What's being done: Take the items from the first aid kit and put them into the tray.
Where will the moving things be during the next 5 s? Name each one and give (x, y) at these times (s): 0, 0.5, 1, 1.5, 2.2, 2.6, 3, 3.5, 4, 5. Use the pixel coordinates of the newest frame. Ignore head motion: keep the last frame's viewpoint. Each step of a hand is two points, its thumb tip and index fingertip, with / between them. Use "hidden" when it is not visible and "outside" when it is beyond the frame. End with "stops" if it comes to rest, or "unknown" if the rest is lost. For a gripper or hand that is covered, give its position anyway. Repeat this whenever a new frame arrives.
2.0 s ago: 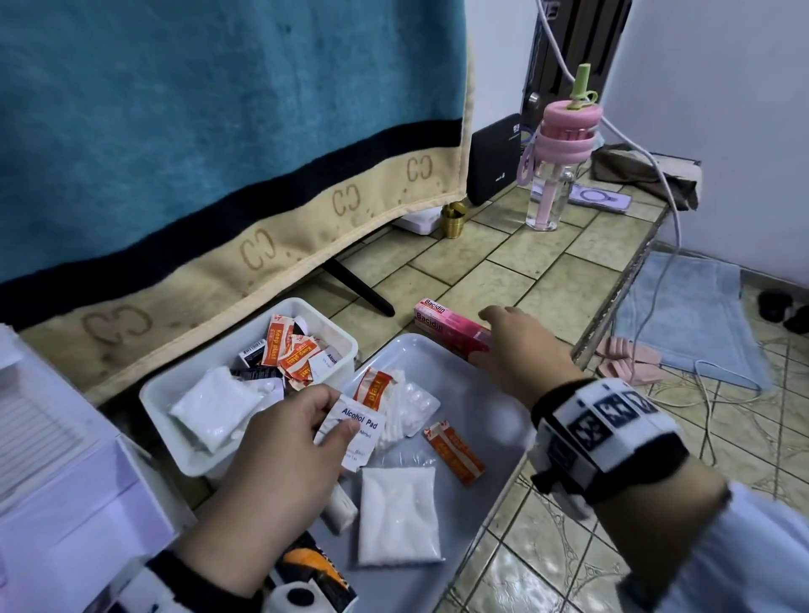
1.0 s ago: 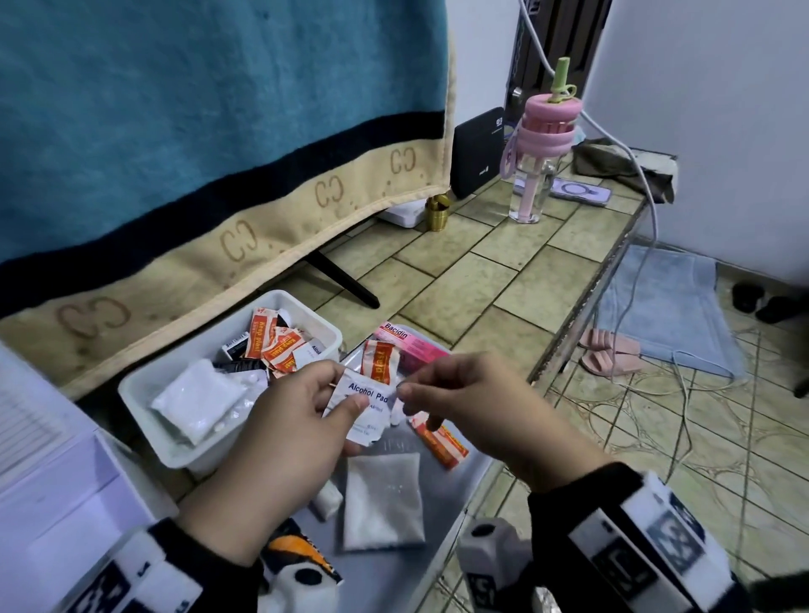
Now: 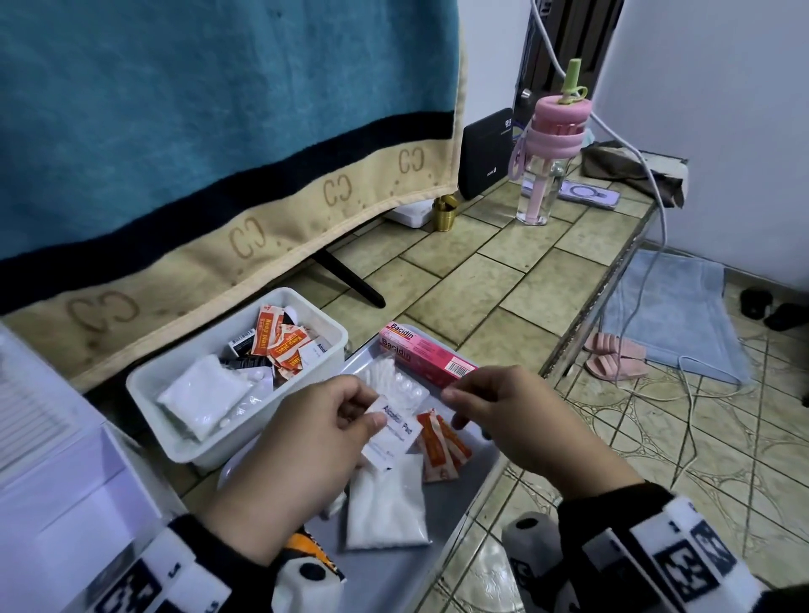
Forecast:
white alcohol pad sachet: (391, 434) (470, 415) (466, 422) hidden hidden hidden hidden hidden hidden (470, 414)
orange plaster strips: hidden hidden hidden outside outside outside outside outside outside (299, 411)
orange plaster strips: hidden hidden hidden outside outside outside outside outside (225, 303) (440, 422)
left hand: (383, 407)/(383, 410) (386, 400)/(383, 396) (325, 417)/(317, 419) outside outside outside outside outside outside (280, 416)/(264, 429)
right hand: (439, 394)/(447, 413) (484, 408)/(503, 430) (479, 411)/(506, 410) outside/(60, 443) outside outside outside outside (239, 281)/(251, 291) (452, 442)/(466, 473)

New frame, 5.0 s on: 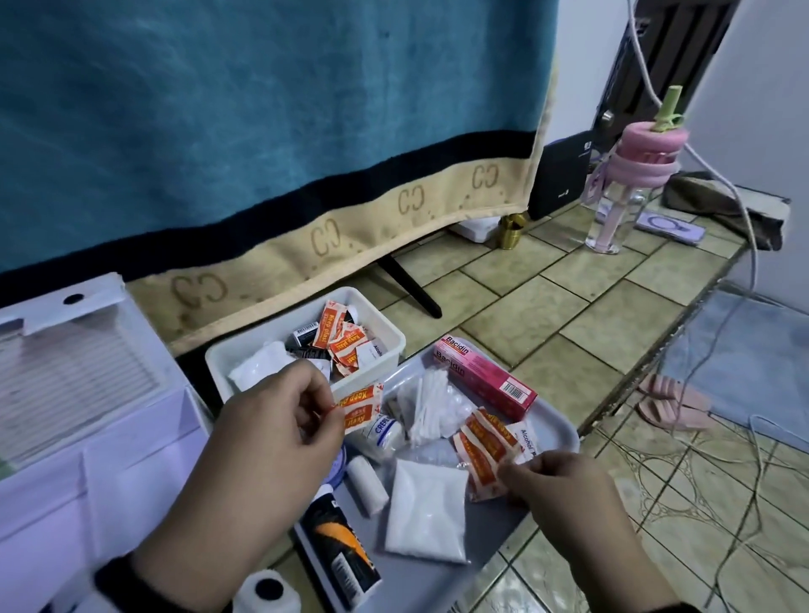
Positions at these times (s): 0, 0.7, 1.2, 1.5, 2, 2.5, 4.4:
orange plaster strips: (359, 408) (491, 429) (490, 436) (481, 452) hidden hidden hidden
orange plaster strips: (489, 442) (485, 463) hidden hidden hidden hidden hidden
left hand: (343, 411)/(330, 421) (432, 432)/(416, 415) (347, 441)/(329, 439) (313, 449)/(295, 447) (294, 455)/(277, 454) outside unknown
right hand: (500, 465)/(512, 500) (507, 448)/(502, 446) (496, 454)/(495, 446) (495, 476)/(486, 471) (413, 438)/(417, 447) (49, 418)/(35, 362) unknown

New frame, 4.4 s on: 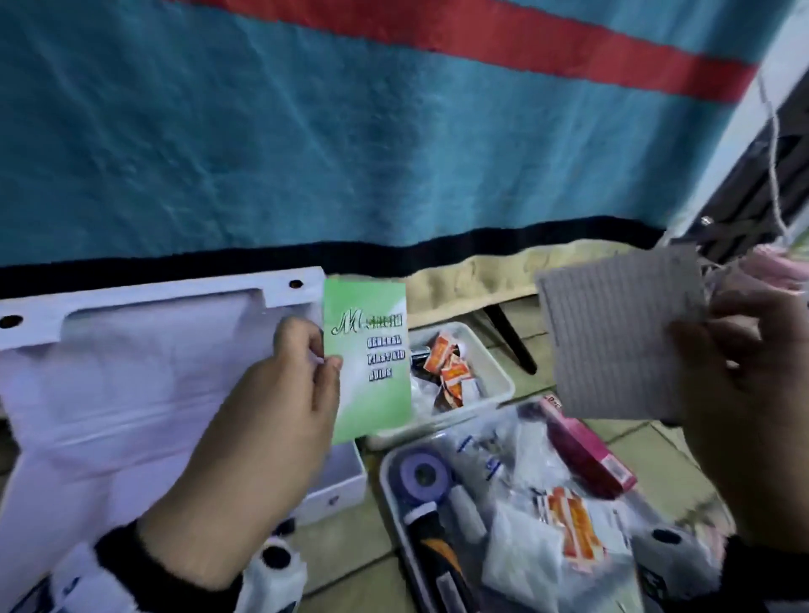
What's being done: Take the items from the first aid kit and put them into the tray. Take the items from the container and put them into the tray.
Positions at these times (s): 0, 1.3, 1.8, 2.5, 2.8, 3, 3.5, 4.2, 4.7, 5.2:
pink ointment box: (588, 451) (588, 451) (588, 451) (619, 463) (630, 461) (646, 458) (657, 439) (694, 486) stops
green first aid guide: hidden (511, 449) (571, 396) (570, 422) (573, 421) (572, 422) (574, 418) (607, 420) stops
white printed paper sheet: hidden (565, 416) (652, 438) hidden hidden hidden hidden hidden hidden hidden

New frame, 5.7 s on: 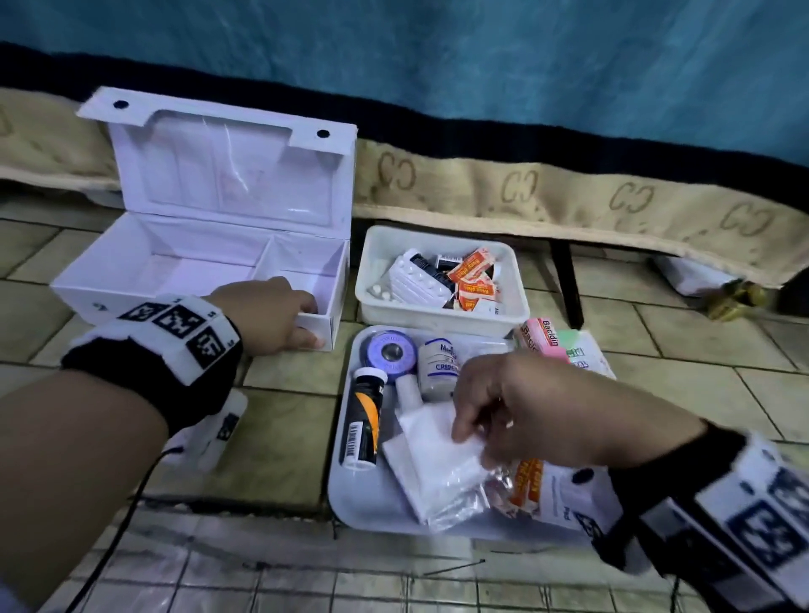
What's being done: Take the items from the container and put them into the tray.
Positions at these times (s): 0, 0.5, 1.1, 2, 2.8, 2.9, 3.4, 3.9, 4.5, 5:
white gauze packet: (445, 461) (420, 449) (445, 443) stops
pill blister pack: (413, 283) (413, 283) (413, 283) (412, 278) (553, 366) (544, 375) (532, 368) (542, 368) stops
black and orange tube: (432, 272) (432, 272) (432, 272) (432, 272) (432, 272) (432, 272) (432, 272) (420, 269) (428, 245) (399, 404)
right hand: (485, 463)/(449, 439) (444, 465)/(406, 443) (506, 290)/(491, 290) (448, 272)/(449, 280) (577, 366)/(567, 370) (563, 377)/(553, 385) (520, 384)/(535, 367) (444, 286)/(430, 287) (432, 233)/(416, 220) (387, 474)/(391, 442)

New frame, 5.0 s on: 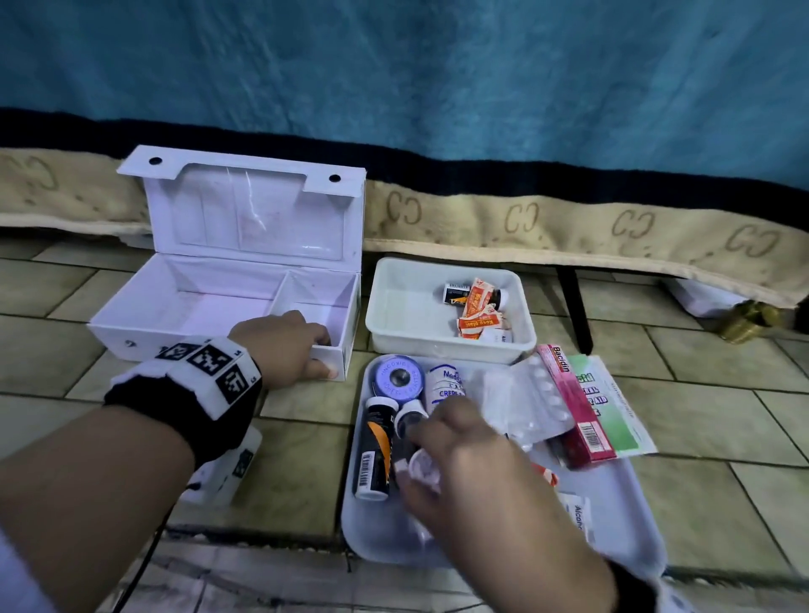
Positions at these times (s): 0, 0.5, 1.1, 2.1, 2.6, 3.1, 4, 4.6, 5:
black and orange tube: (410, 434) (408, 442) (405, 446) (408, 453) stops
black and orange tube: (471, 296) (471, 296) (471, 296) (451, 256) (441, 236) (398, 407) stops
white alcohol pad sachet: (497, 336) (497, 336) (497, 336) (497, 336) (497, 336) (497, 336) (497, 336) (494, 315) (600, 395)
right hand: (398, 504)/(402, 471) (392, 580)/(384, 506) (385, 475)/(380, 416) (454, 293)/(446, 276) (437, 238)/(427, 202) (423, 453)/(380, 450) (487, 309)/(475, 306) (505, 302)/(499, 302) (616, 395)/(614, 391)

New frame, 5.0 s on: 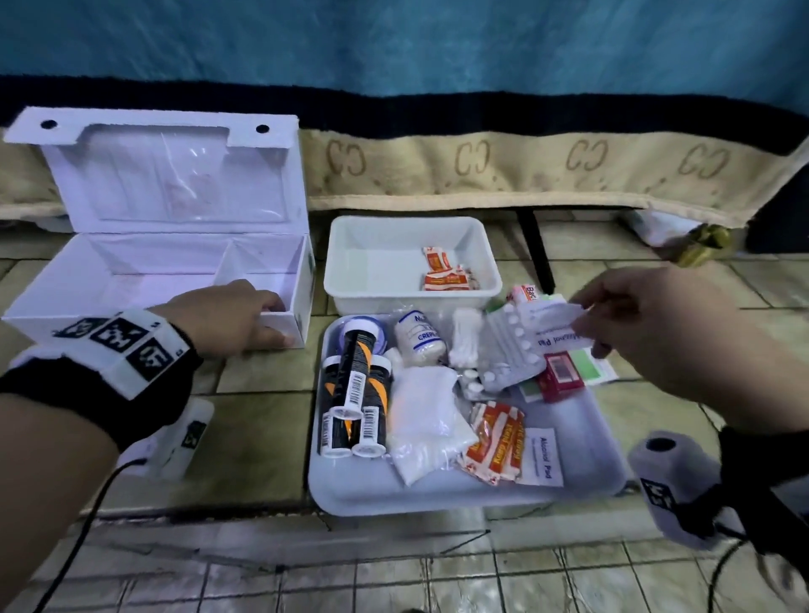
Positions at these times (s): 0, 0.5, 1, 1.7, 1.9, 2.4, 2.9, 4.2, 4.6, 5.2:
white alcohol pad sachet: (556, 327) (562, 441) stops
orange plaster strips: hidden (448, 280) (448, 280) (440, 266) (449, 261) (496, 412) (506, 423) (506, 423) hidden hidden
orange plaster strips: hidden hidden hidden hidden hidden (448, 280) (448, 280) (537, 360) (496, 423) (498, 420)
right hand: (572, 326)/(569, 322) (567, 441)/(580, 423) (504, 239)/(503, 242) (435, 259)/(460, 262) (439, 254)/(474, 252) (516, 400)/(516, 400) (515, 338)/(484, 341) (530, 346)/(543, 341) (503, 403)/(494, 390) (476, 268)/(484, 272)

